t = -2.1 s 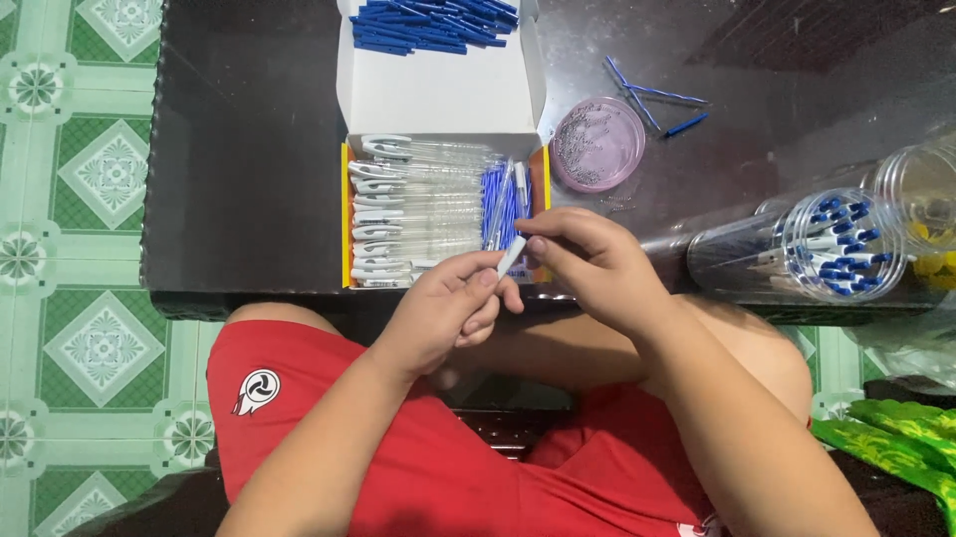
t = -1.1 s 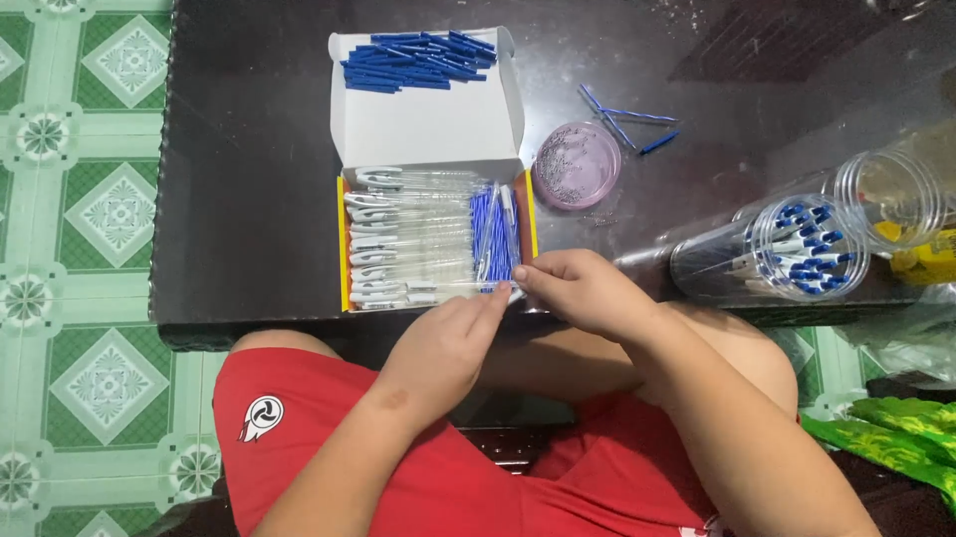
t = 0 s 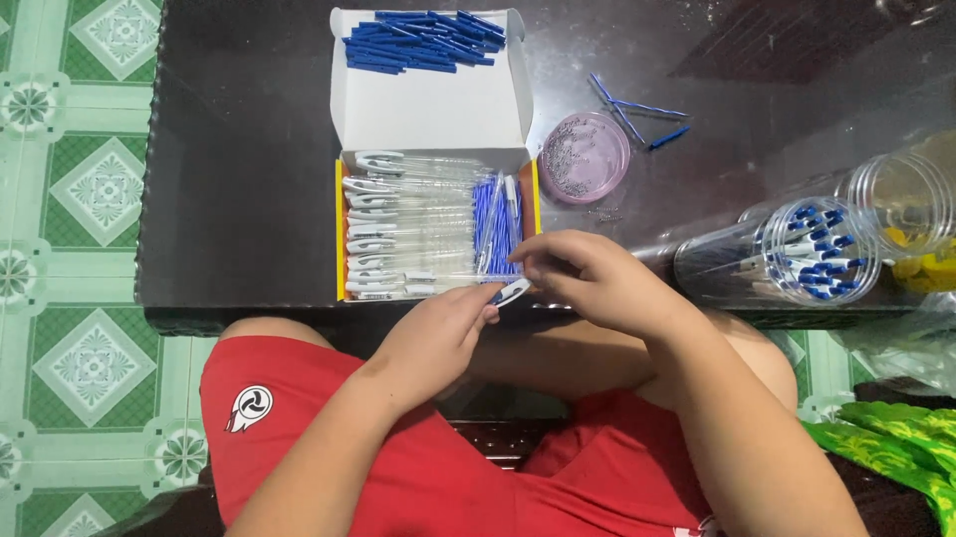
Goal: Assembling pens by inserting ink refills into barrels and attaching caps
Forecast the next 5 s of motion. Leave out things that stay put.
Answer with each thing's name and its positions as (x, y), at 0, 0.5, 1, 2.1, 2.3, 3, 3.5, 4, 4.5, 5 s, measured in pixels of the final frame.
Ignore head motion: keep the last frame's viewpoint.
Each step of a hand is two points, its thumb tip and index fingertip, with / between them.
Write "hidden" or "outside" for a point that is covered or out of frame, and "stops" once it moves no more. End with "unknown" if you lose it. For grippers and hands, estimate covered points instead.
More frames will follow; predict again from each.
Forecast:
clear pen with white clip and blue insert: (500, 300) (600, 290) outside (820, 218) hidden hidden hidden hidden hidden hidden
clear pen barrel with white clip: hidden hidden hidden hidden hidden hidden hidden (356, 222) (408, 277) (371, 267)
left hand: (494, 308)/(504, 290) (540, 334)/(549, 339) (535, 330)/(549, 298) (398, 248)/(399, 223) (400, 246)/(403, 225) (396, 246)/(397, 221) (401, 237)/(380, 183) (354, 209)/(337, 175) (394, 224)/(392, 186) (340, 210)/(358, 188)
right hand: (534, 272)/(510, 258) (622, 309)/(627, 272) outside (839, 217)/(840, 198) (814, 236)/(824, 210) (758, 242)/(796, 226) (514, 251)/(510, 245) (515, 252)/(505, 254) (627, 232)/(619, 221) (621, 235)/(622, 226)

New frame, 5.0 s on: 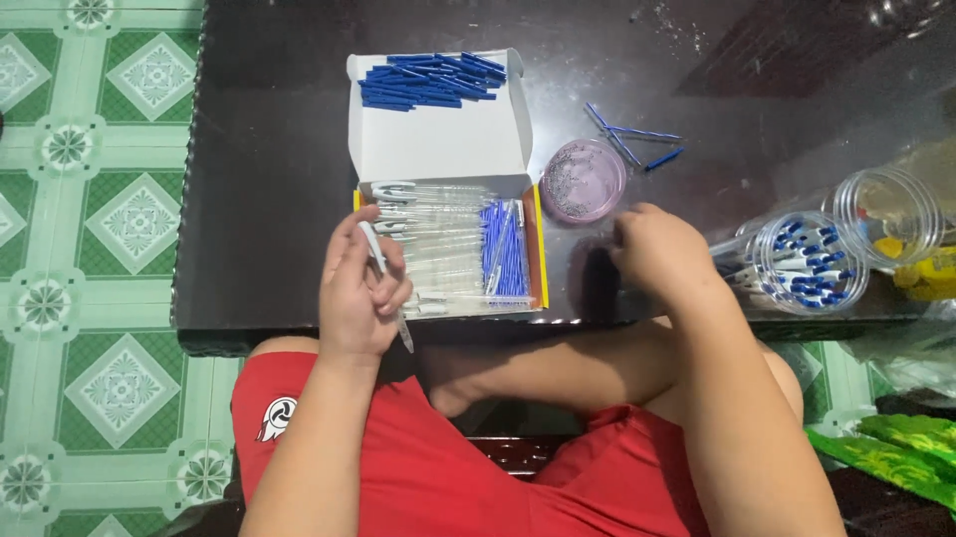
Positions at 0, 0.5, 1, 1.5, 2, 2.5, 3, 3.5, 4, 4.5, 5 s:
clear pen barrel with white clip: (387, 283) (438, 319) (442, 321) (467, 328) (458, 330) (456, 325) (451, 320) (455, 327) stops
thin blue ink refill: hidden hidden hidden hidden hidden hidden (505, 243) (501, 254) (502, 256) (492, 277) (479, 291)
clear pen barrel with white clip: hidden hidden hidden hidden hidden hidden (497, 307) (515, 249) stops
left hand: (358, 232)/(374, 211) (440, 264)/(460, 252) (451, 269)/(470, 259) (499, 302)/(518, 304) (477, 277)/(493, 285) (471, 273)/(486, 273) (463, 267)/(476, 265) (474, 274)/(485, 275) (479, 278)/(490, 279) (485, 287)/(498, 285) (477, 280)/(491, 284)
right hand: (620, 249)/(622, 240) (604, 244)/(613, 238) (603, 229)/(600, 223) (523, 293)/(505, 286) (515, 274)/(507, 277) (505, 281)/(495, 287) (538, 237)/(517, 239) (544, 244)/(516, 245) (540, 244)/(515, 245) (514, 273)/(501, 279) (528, 249)/(500, 220)

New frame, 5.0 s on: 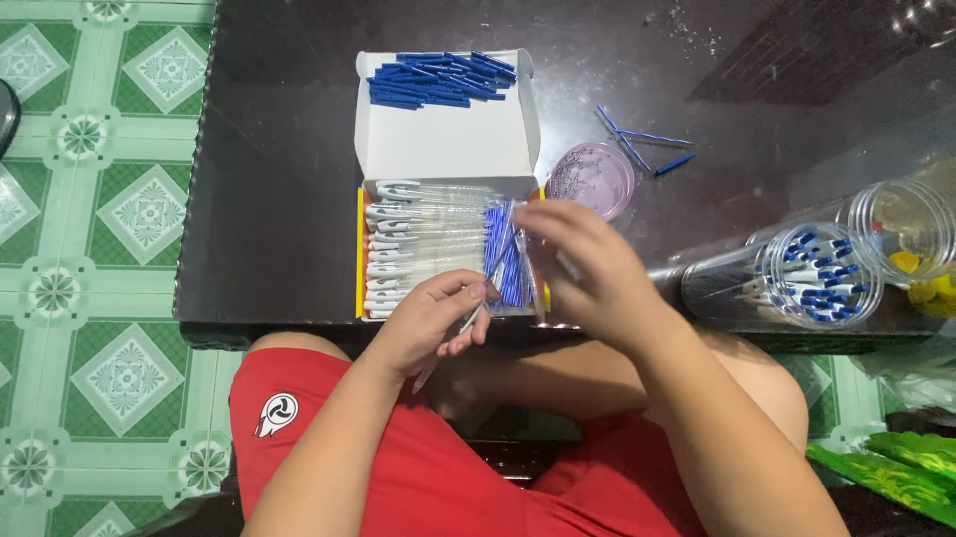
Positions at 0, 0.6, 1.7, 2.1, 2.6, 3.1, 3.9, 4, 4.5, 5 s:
clear pen barrel with white clip: (456, 334) (457, 334) (459, 338) (458, 336) (458, 331) (433, 318) (446, 307) (445, 313) (458, 323) (463, 324)
thin blue ink refill: (484, 295) (488, 291) (493, 296) (493, 295) (486, 293) (455, 279) (477, 263) (481, 268) (497, 296) (500, 301)
dark blue pen cap tube: hidden hidden hidden hidden hidden hidden (469, 103) (494, 150) (528, 282) (529, 282)
left hand: (482, 285)/(496, 289) (485, 290)/(499, 294) (491, 297)/(505, 300) (492, 296)/(507, 299) (488, 291)/(502, 293) (454, 260)/(469, 266) (467, 269)/(483, 274) (469, 276)/(486, 279) (479, 304)/(500, 309) (482, 311)/(504, 315)
right hand: (535, 255)/(507, 225) (579, 209)/(579, 193) (527, 272)/(508, 272) (538, 272)/(511, 260) (574, 200)/(570, 191) (501, 140)/(482, 128) (488, 121)/(491, 117) (513, 168)/(506, 156) (556, 271)/(538, 273) (559, 273)/(539, 271)

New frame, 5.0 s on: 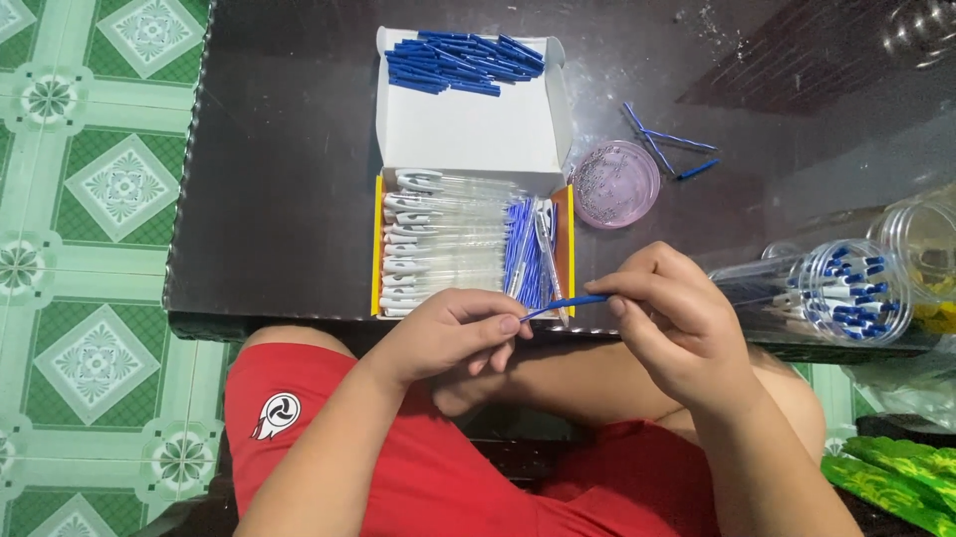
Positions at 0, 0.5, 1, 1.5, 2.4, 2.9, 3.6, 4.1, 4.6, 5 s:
clear pen barrel with white clip: (493, 336) (499, 340) (497, 342) (506, 344) (486, 343) (494, 345) (508, 333) (513, 312) (519, 309) outside
dark blue pen cap tube: (580, 300) (579, 315) (581, 318) (544, 322) (520, 288) (532, 298) hidden hidden hidden hidden
left hand: (515, 323)/(537, 328) (523, 333)/(546, 336) (522, 336)/(537, 350) (534, 336)/(537, 358) (515, 279)/(520, 302) (518, 307)/(541, 307) (539, 335)/(543, 305) (517, 321)/(524, 320) (524, 325)/(531, 329) (499, 300)/(511, 305)
right hand: (614, 292)/(591, 289) (618, 307)/(593, 302) (620, 314)/(596, 301) (577, 333)/(543, 323) (532, 294)/(518, 279) (541, 294)/(535, 294) (560, 317)/(558, 315) (573, 279)/(573, 285) (569, 295)/(563, 289) (749, 268)/(753, 242)

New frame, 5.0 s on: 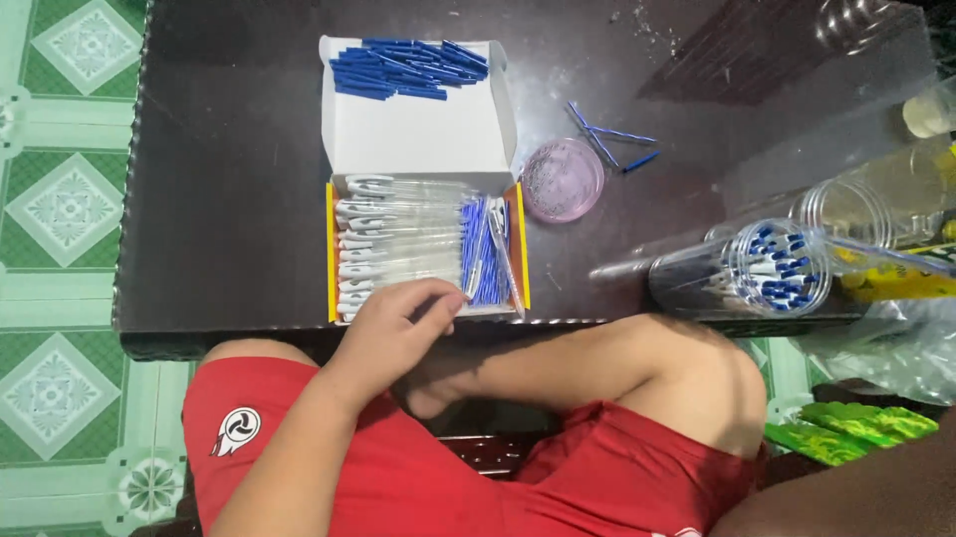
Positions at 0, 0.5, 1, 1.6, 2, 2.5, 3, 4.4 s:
clear pen barrel with white clip: (889, 254) (793, 273) hidden hidden hidden hidden hidden hidden
clear pen barrel with white clip: (506, 258) (506, 258) (506, 258) (498, 233) (514, 247) (422, 288) (424, 295) (425, 308)
left hand: (454, 297)/(468, 302) (446, 289)/(459, 294) (420, 276)/(413, 246) (421, 274)/(422, 254) (414, 281)/(432, 259) (415, 263)/(442, 255) (437, 266)/(444, 237) (443, 271)/(458, 265)
right hand: (683, 251)/(686, 227) (823, 258)/(827, 248) (766, 243)/(759, 228) (516, 281)/(501, 270) (516, 300)/(514, 284) (459, 318)/(441, 290) (565, 205)/(570, 193) (562, 196)/(558, 193)

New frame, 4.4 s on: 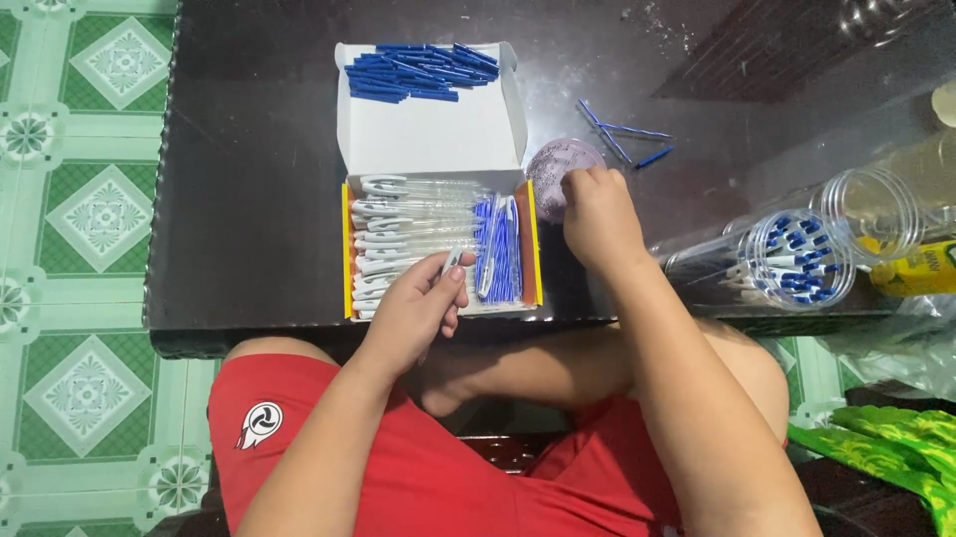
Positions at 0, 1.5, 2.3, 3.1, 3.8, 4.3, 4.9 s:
clear pen barrel with white clip: (436, 295) (455, 311) (457, 308) (462, 309) (462, 308) (456, 311) (451, 304)
thin blue ink refill: hidden hidden hidden (503, 246) (533, 256) (495, 273) (483, 263)
left hand: (456, 265)/(471, 260) (486, 282)/(499, 275) (483, 286)/(498, 290) (484, 289)/(497, 293) (481, 293)/(497, 298) (481, 291)/(494, 302) (471, 283)/(488, 280)
right hand: (574, 193)/(570, 190) (507, 259)/(514, 236) (519, 236)/(517, 200) (520, 221)/(533, 218) (576, 216)/(591, 216) (505, 255)/(517, 250) (440, 119)/(445, 110)

